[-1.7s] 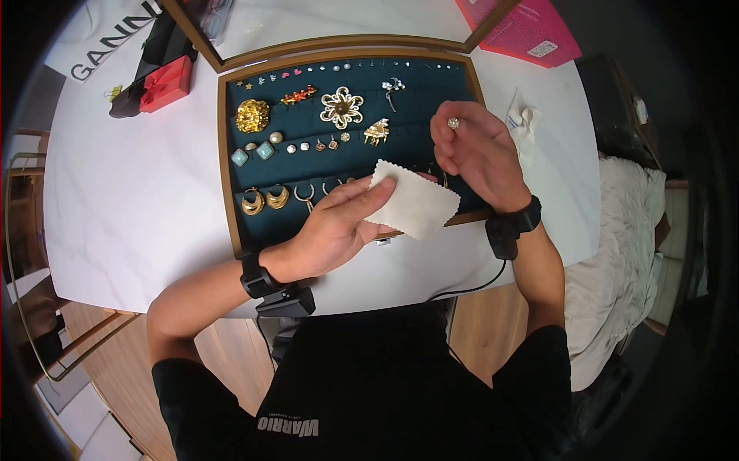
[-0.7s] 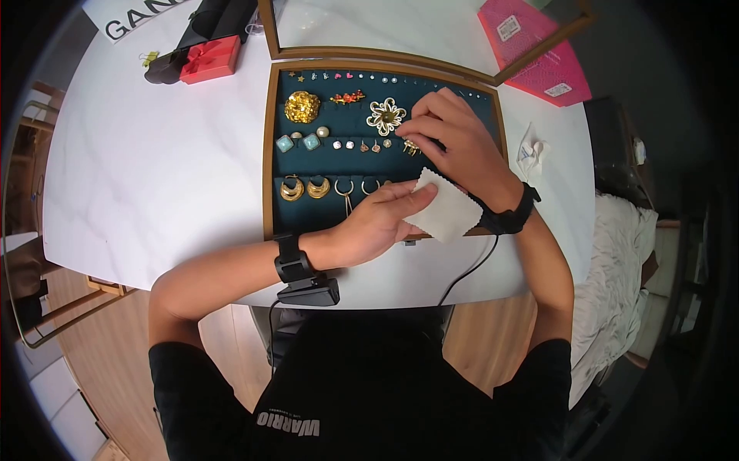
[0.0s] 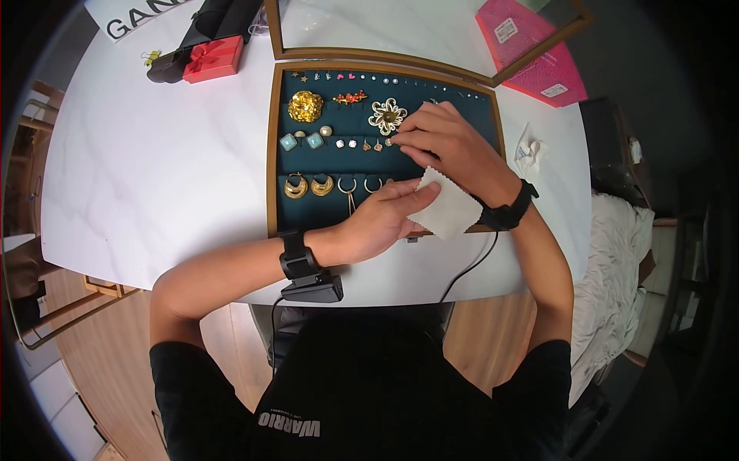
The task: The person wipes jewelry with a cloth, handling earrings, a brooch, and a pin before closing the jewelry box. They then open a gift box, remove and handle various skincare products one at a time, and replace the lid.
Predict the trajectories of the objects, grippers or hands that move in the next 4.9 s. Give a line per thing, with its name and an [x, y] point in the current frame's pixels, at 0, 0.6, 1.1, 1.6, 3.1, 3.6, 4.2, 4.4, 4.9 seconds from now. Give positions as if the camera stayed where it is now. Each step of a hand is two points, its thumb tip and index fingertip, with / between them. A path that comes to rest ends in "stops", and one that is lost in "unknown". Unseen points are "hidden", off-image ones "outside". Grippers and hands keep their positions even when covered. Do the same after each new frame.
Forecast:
white polishing cloth: [445, 205] [445, 206] [445, 206] [446, 205] hidden [448, 205] [440, 203] [438, 201] [431, 195]
gold brooch with pearls: hidden hidden hidden hidden [418, 133] [430, 107] [447, 189] [443, 189] [431, 187]
right hand: [412, 152]/[409, 144] [410, 146]/[414, 142] [411, 153]/[417, 149] [416, 158]/[415, 146] [421, 139]/[420, 123] [435, 116]/[432, 98] [465, 195]/[461, 183] [465, 200]/[457, 187] [446, 201]/[450, 188]

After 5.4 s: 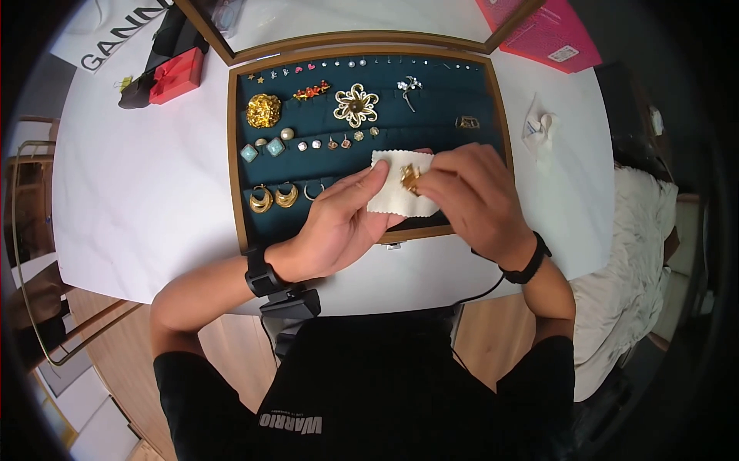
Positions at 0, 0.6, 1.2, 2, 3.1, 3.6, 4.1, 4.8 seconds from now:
gold brooch with pearls: [410, 179] [397, 193] [404, 186] [405, 198] [412, 194] [408, 203] [413, 196] [419, 190]
left hand: [377, 161]/[423, 158] [381, 167]/[425, 170] [379, 167]/[428, 169] [383, 170]/[433, 176] [384, 174]/[431, 172] [386, 171]/[436, 172] [380, 169]/[430, 175] [379, 171]/[429, 175]
right hand: [432, 203]/[424, 186] [417, 218]/[409, 198] [425, 213]/[414, 190] [417, 218]/[414, 202] [427, 209]/[422, 194] [425, 215]/[417, 200] [429, 210]/[421, 197] [435, 210]/[431, 197]

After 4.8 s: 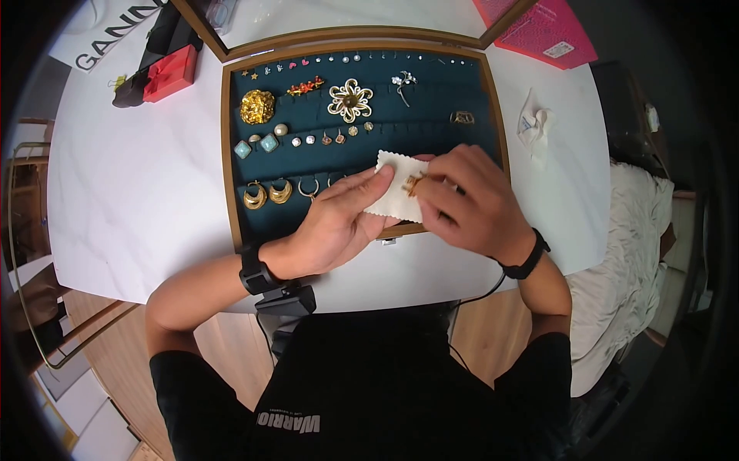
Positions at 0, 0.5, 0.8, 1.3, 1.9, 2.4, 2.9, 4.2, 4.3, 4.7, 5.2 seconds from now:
gold brooch with pearls: [413, 184] [406, 194] [412, 188] [406, 197] [412, 193] [407, 199] [407, 199] [413, 180] [411, 184] [422, 171] [423, 171]
right hand: [430, 205]/[425, 192] [421, 210]/[417, 197] [426, 208]/[423, 196] [423, 213]/[416, 200] [425, 214]/[420, 202] [420, 217]/[414, 203] [423, 211]/[419, 198] [428, 200]/[422, 183] [428, 202]/[422, 186] [434, 194]/[430, 179] [435, 193]/[430, 180]

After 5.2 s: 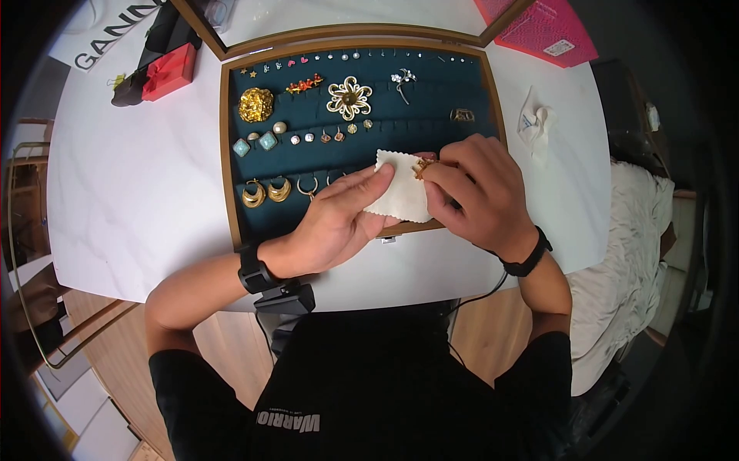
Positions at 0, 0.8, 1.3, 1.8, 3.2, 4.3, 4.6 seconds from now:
gold brooch with pearls: [423, 168] [420, 174] [419, 174] [414, 182] [423, 169] [423, 171] [419, 175]

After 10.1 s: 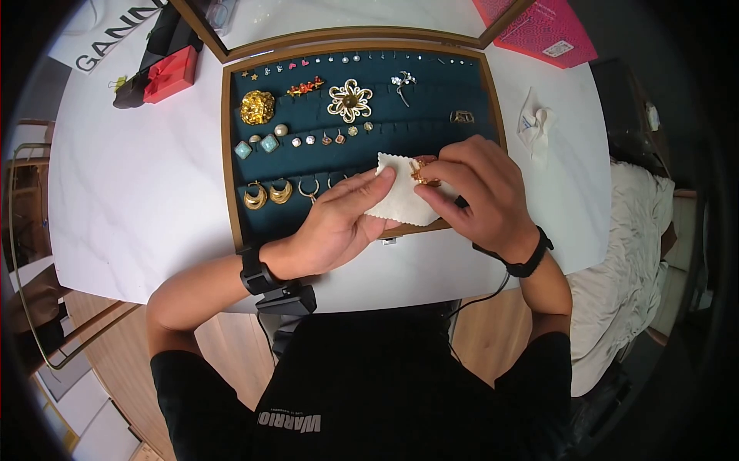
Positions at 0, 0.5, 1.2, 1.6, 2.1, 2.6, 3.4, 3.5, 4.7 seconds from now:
white polishing cloth: [404, 190] [418, 196] [416, 203] stops
gold brooch with pearls: [423, 175] [449, 134] [390, 128] [384, 129] [374, 126] [374, 125] [384, 123] [385, 124] [379, 110]
left hand: [376, 167]/[420, 173] [389, 174]/[432, 178] [394, 179]/[436, 186] [397, 182]/[437, 187] [402, 183]/[435, 189] [396, 179]/[433, 195] [400, 186]/[435, 192] stops
right hand: [428, 184]/[432, 171] [466, 143]/[456, 124] [399, 122]/[397, 115] [391, 115]/[382, 105] [381, 137]/[374, 118] [391, 141]/[370, 112] [405, 131]/[388, 112] [404, 130]/[386, 111] [401, 110]/[389, 100]

